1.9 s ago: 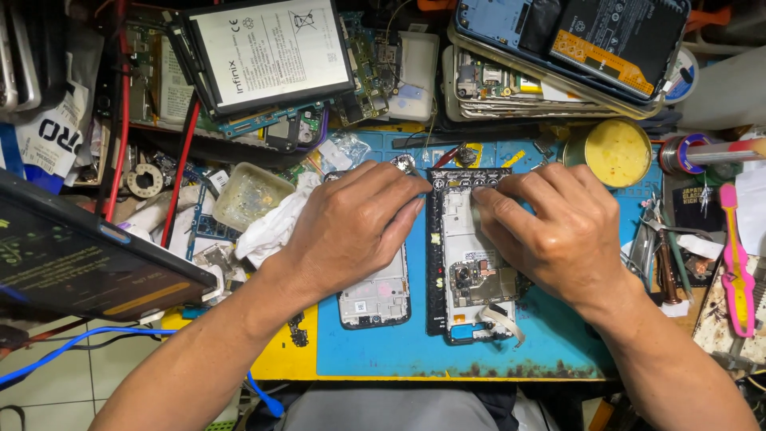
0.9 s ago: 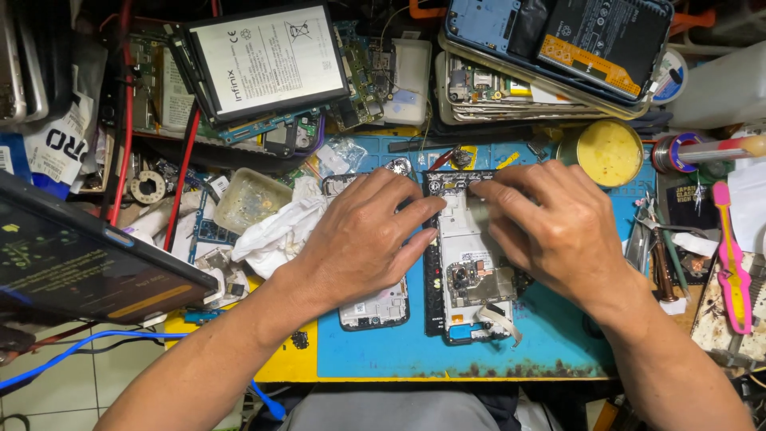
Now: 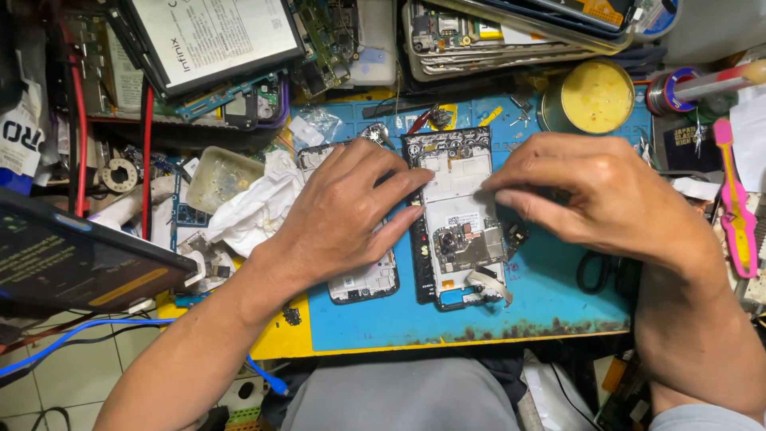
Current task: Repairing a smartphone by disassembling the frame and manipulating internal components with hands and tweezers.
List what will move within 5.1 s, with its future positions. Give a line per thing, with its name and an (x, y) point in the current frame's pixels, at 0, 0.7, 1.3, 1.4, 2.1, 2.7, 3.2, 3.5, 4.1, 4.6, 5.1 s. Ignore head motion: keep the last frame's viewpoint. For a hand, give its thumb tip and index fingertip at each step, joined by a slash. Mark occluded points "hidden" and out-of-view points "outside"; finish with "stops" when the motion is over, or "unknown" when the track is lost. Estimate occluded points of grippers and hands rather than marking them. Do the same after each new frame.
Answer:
left hand: (421, 207)/(425, 175) (424, 209)/(421, 174) (421, 198)/(421, 162) (421, 192)/(420, 151) (440, 180)/(433, 157) (446, 196)/(450, 165) (450, 204)/(460, 171) (460, 217)/(473, 176) (448, 202)/(450, 170) (440, 201)/(448, 164) (438, 200)/(438, 169)
right hand: (500, 199)/(491, 188) (494, 273)/(494, 216) (492, 260)/(494, 213) (492, 260)/(497, 214) (608, 118)/(615, 106) (754, 210)/(751, 197) outside (735, 275)/(763, 252) (507, 172)/(504, 155) (493, 163)/(488, 137) (476, 160)/(468, 142)

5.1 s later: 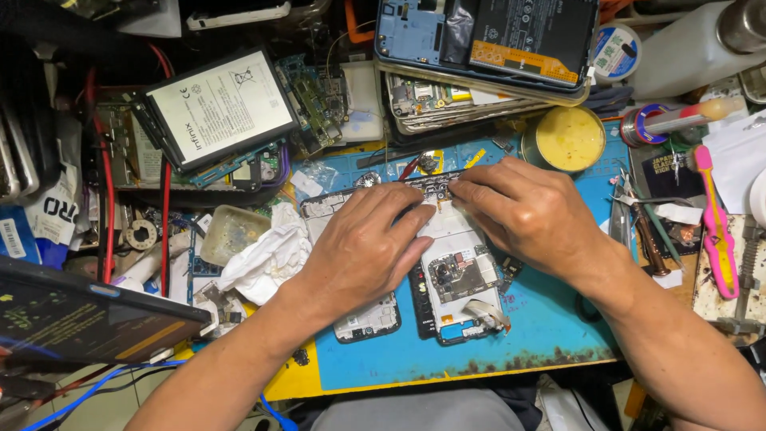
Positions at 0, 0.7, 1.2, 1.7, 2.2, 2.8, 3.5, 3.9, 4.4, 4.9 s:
left hand: (429, 239)/(427, 211) (429, 239)/(426, 212) (443, 240)/(440, 220) (443, 238)/(436, 235) (440, 233)/(437, 237) (432, 226)/(439, 226) (441, 234)/(442, 230) stops
right hand: (462, 200)/(453, 185) (464, 194)/(466, 186) (463, 220)/(457, 216) (460, 226)/(455, 225) (461, 228)/(453, 223) (451, 236)/(452, 228) (453, 235)/(456, 231) (455, 235)/(461, 228) (454, 241)/(459, 223) (450, 242)/(460, 223)

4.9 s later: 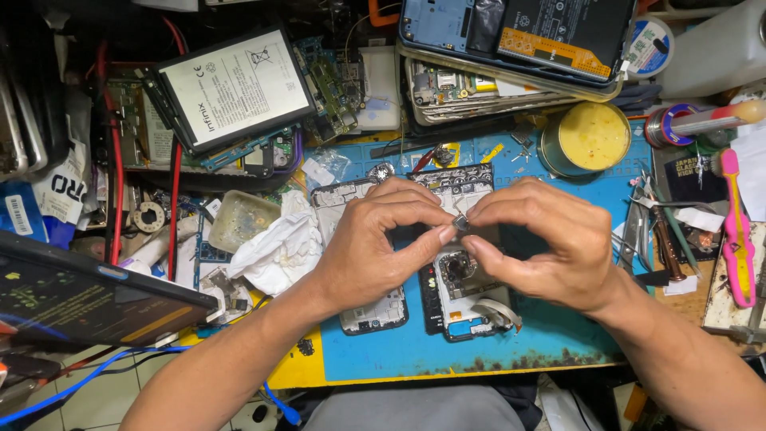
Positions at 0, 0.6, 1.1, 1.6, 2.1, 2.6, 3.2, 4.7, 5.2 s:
right hand: (465, 239)/(476, 220) (465, 238)/(472, 230) (472, 232)/(476, 229) (476, 229)/(481, 220) (466, 235)/(473, 229) (468, 230)/(477, 230) (478, 225)/(481, 211) (469, 229)/(477, 230) (468, 229)/(475, 232)

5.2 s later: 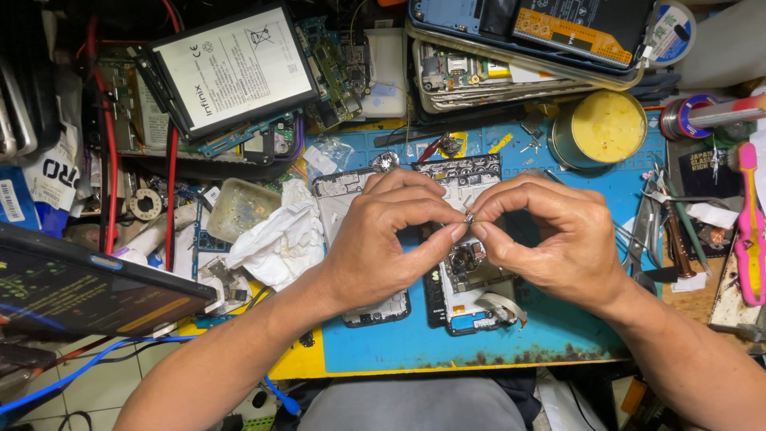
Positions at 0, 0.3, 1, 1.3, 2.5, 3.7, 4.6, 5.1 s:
left hand: (463, 229)/(464, 225) (463, 228)/(463, 226) (464, 227)/(462, 228) (465, 229)/(463, 226) (454, 216)/(452, 219) stops
right hand: (475, 222)/(482, 225) (474, 223)/(482, 225) (475, 224)/(482, 223) (475, 222)/(484, 221) (573, 183)/(574, 178) (549, 216)/(615, 175) (550, 212)/(609, 189) (549, 212)/(608, 197)

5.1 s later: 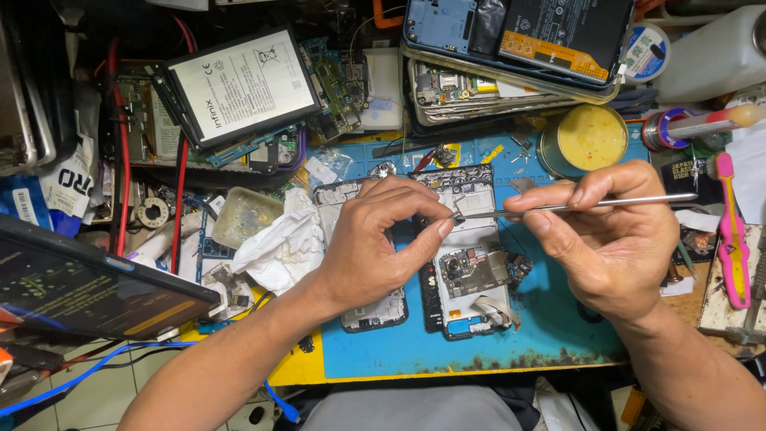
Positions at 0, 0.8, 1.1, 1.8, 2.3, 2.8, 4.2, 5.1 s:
tiny dark phone component: (458, 218) (459, 218) (465, 225) (465, 233) (463, 229) (460, 228) (457, 230) (455, 216)
long metal tweezers: (579, 205) (590, 208) (534, 222) (530, 228) (526, 224) (524, 228) (566, 224) (580, 203)
left hand: (450, 221)/(449, 224) (449, 221)/(448, 225) (458, 234)/(455, 235) (459, 241)/(455, 242) (452, 236)/(451, 251) (452, 237)/(449, 244) (451, 232)/(448, 238) (449, 219)/(442, 227)
right hand: (536, 217)/(590, 202) (561, 213)/(595, 191) (470, 245)/(478, 217) (474, 231)/(478, 235) (475, 229)/(472, 235) (473, 233)/(469, 235) (571, 211)/(512, 196) (530, 217)/(575, 197)

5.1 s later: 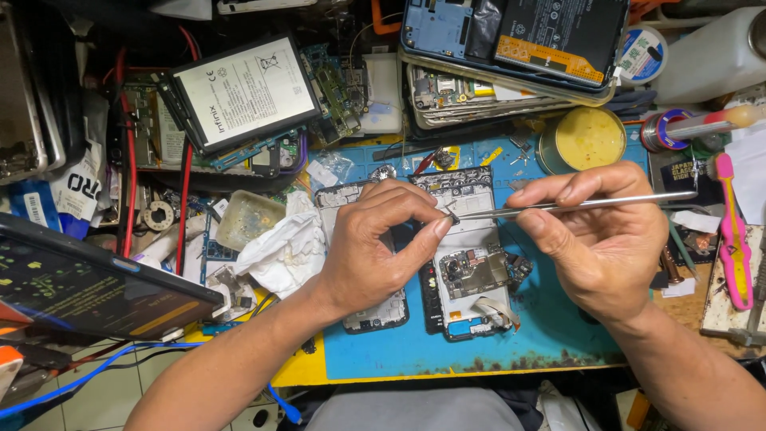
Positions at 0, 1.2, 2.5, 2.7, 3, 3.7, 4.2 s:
long metal tweezers: (577, 205) (575, 201) (571, 200) (571, 200) (569, 205) (528, 224) (521, 225)
left hand: (448, 221)/(441, 229) (446, 220)/(442, 228) (448, 221)/(445, 225) (448, 223)/(445, 227) (447, 221)/(441, 228) (456, 238)/(455, 239) (456, 236)/(456, 234)
right hand: (528, 219)/(572, 199) (531, 214)/(573, 196) (527, 210)/(569, 195) (527, 209)/(570, 195) (536, 216)/(567, 195) (471, 237)/(474, 232) (469, 237)/(476, 235)

